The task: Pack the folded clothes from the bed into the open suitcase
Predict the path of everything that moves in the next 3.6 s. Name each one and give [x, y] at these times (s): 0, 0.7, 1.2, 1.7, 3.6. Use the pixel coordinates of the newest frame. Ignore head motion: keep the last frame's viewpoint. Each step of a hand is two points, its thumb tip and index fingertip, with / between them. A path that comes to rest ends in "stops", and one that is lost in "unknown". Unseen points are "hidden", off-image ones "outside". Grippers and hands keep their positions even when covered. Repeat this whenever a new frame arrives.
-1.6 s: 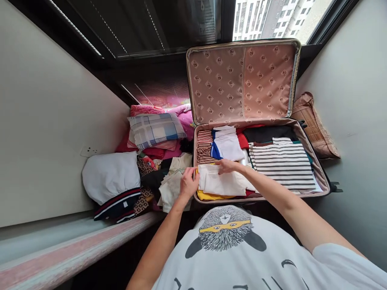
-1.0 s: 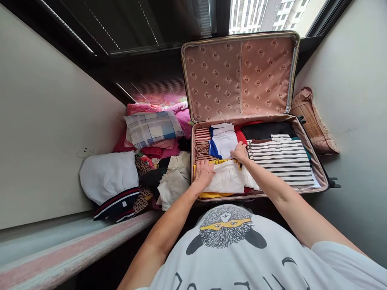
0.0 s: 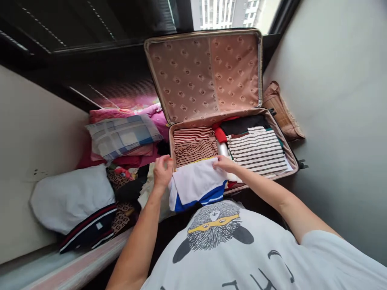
white shirt with blue trim: [197, 185] [205, 184] [205, 184] [202, 182] [126, 198]
small white cloth: [233, 176] [233, 176] [235, 170] [231, 167] [230, 168]
left hand: [173, 160]/[171, 157] [201, 179]/[204, 172] [199, 180]/[208, 170] [196, 179]/[201, 170] [138, 197]/[132, 191]
right hand: [215, 165]/[213, 161] [242, 161]/[243, 159] [238, 169]/[235, 165] [234, 174]/[230, 163] [235, 173]/[236, 169]

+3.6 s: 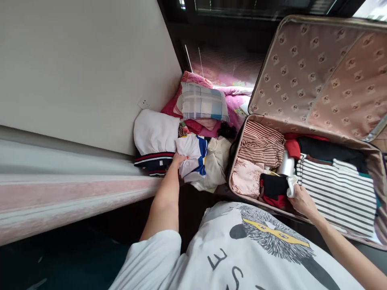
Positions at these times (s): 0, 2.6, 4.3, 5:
white shirt with blue trim: [192, 155] [200, 158] stops
black-and-white striped shirt: [337, 196] hidden [247, 158] [254, 150]
dark green garment: hidden outside outside [289, 161]
right hand: [290, 193]/[291, 190] [293, 183]/[286, 173] outside/[380, 146] [290, 179]/[288, 167]

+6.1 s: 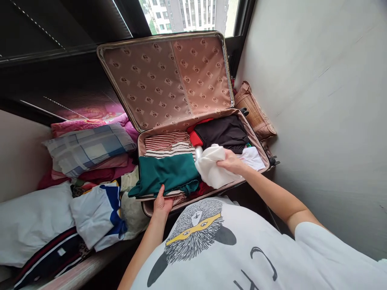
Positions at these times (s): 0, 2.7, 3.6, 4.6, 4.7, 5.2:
black-and-white striped shirt: [175, 150] [106, 189] stops
cream folded garment: [215, 166] [106, 217] stops
white shirt with pink print: [253, 158] [253, 158] [243, 162] [227, 170] [223, 173] [148, 187]
right hand: [218, 165]/[212, 159] [204, 174]/[200, 170] [228, 161]/[225, 156] [237, 166]/[237, 165] [230, 168]/[230, 168] [180, 167]/[169, 159]

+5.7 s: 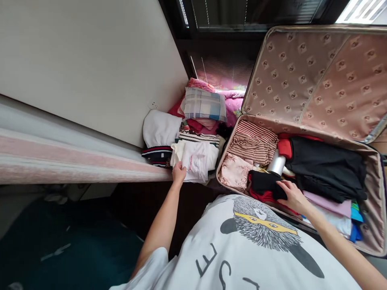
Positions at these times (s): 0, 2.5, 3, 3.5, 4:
black and red folded clothes: [267, 188] [213, 125] [211, 126] [209, 126] [205, 128]
left hand: [186, 167]/[183, 161] [206, 124]/[210, 123] unknown
right hand: [279, 198]/[274, 183] [234, 164]/[233, 143] [252, 182]/[254, 169] [297, 192]/[303, 183] [311, 183]/[311, 172]

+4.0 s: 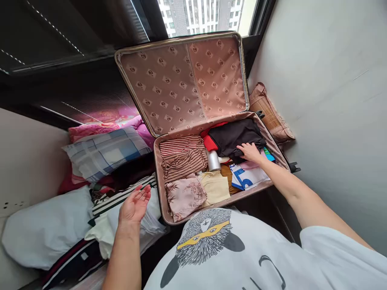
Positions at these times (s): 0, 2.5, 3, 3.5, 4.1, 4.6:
large black garment: [237, 137] [40, 250] [48, 245] stops
lilac and turquoise floral clothes: [265, 156] [265, 156] [265, 156] [248, 144] [247, 140] [254, 137]
left hand: [141, 191]/[140, 187] [65, 236]/[40, 242] [79, 225]/[62, 228] [146, 207]/[142, 202] [179, 205]/[175, 200] [179, 211]/[176, 206]
right hand: [241, 156]/[237, 148] [185, 190]/[184, 185] [224, 169]/[224, 166] [242, 147]/[251, 139] [245, 143]/[246, 135] [254, 137]/[255, 133]

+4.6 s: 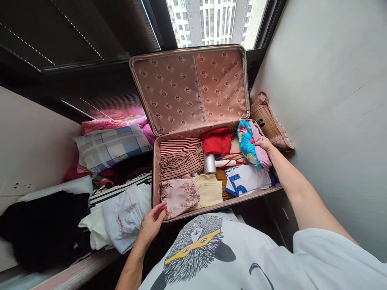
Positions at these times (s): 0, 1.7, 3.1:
lilac and turquoise floral clothes: [253, 144] [124, 172] [128, 171]
right hand: [252, 143]/[253, 140] [144, 161]/[139, 154] [252, 179]/[248, 169]

